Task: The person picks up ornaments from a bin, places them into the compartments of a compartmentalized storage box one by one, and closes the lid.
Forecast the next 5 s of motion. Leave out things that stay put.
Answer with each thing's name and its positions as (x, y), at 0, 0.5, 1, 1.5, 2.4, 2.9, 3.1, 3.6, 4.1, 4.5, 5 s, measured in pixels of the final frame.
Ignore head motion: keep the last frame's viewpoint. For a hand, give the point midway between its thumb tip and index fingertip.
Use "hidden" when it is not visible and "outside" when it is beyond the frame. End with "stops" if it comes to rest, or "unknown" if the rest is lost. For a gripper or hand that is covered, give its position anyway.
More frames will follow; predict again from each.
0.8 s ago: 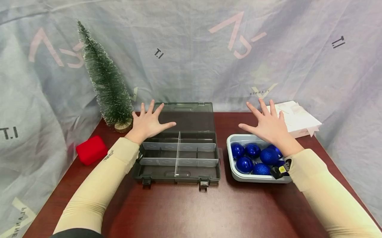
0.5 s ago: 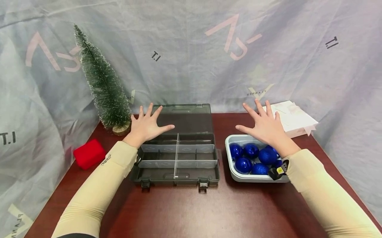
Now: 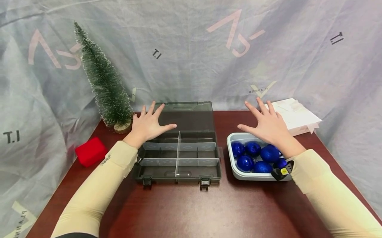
blue glitter ball ornament: (270, 154) (270, 154) (270, 154) (270, 154) (268, 154) (264, 147) (257, 142) (228, 131) (196, 127) (172, 127) (163, 127)
left hand: (171, 114) (162, 117) (144, 127) (139, 139) (142, 143) stops
right hand: (245, 114) (248, 118) (248, 129) (258, 143) (270, 154) (266, 146) (260, 141) (233, 130) (200, 127) (176, 126) (165, 125)

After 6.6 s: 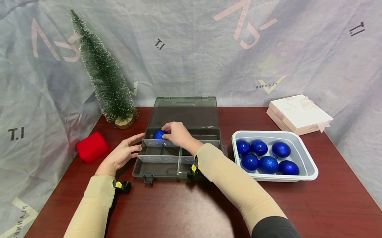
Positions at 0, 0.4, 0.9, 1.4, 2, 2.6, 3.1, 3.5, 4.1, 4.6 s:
shiny blue ball ornament: (258, 147) (258, 147) (258, 147) (258, 147) (258, 147) (258, 147) (259, 148) (259, 148) (261, 143) (257, 135)
right hand: (164, 133) (164, 129) (175, 127) (203, 133) (243, 139) (259, 142) (260, 145) (259, 148) (263, 142) (260, 133)

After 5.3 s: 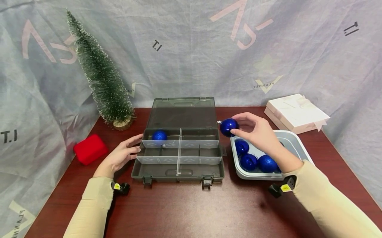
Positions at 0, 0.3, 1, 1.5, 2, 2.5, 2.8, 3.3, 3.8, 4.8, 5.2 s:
shiny blue ball ornament: (229, 128) (217, 127) (200, 124) (199, 133) (199, 136) stops
right hand: (233, 125) (220, 125) (203, 121) (200, 130) (201, 134) (204, 132) (206, 127) (222, 122) (245, 131) (243, 145) (243, 145)

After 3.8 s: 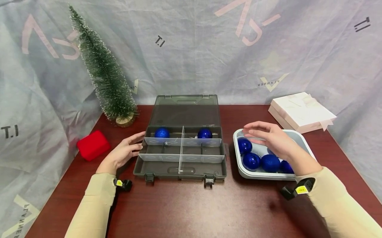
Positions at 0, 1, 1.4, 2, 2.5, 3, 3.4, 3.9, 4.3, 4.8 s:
shiny blue ball ornament: (244, 146) (245, 146) (246, 146) (249, 139) (246, 133) (225, 133) (205, 134) (178, 133) (162, 134) (154, 141)
right hand: (248, 130) (246, 144) (247, 144) (253, 137) (251, 132) (229, 131) (208, 133) (181, 132) (165, 133) (156, 138)

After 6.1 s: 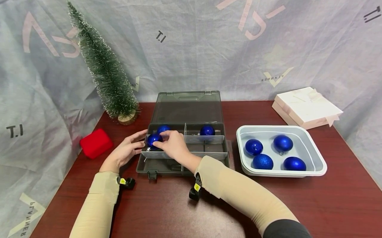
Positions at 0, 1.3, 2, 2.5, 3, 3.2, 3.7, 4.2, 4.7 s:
shiny blue ball ornament: (254, 147) (254, 147) (254, 147) (254, 147) (254, 147) (254, 147) (254, 146) (255, 134) (243, 127)
right hand: (158, 139) (166, 142) (210, 145) (252, 128) (257, 138) (254, 142) (254, 144) (257, 132) (246, 125)

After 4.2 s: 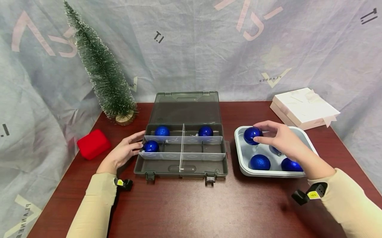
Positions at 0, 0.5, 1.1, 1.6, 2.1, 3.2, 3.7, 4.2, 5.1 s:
shiny blue ball ornament: (253, 136) (241, 129) (204, 128) (178, 130) (172, 135) (173, 147) stops
right hand: (255, 133) (244, 126) (207, 126) (182, 128) (175, 134) (177, 143) (182, 144) (224, 146) (259, 156)

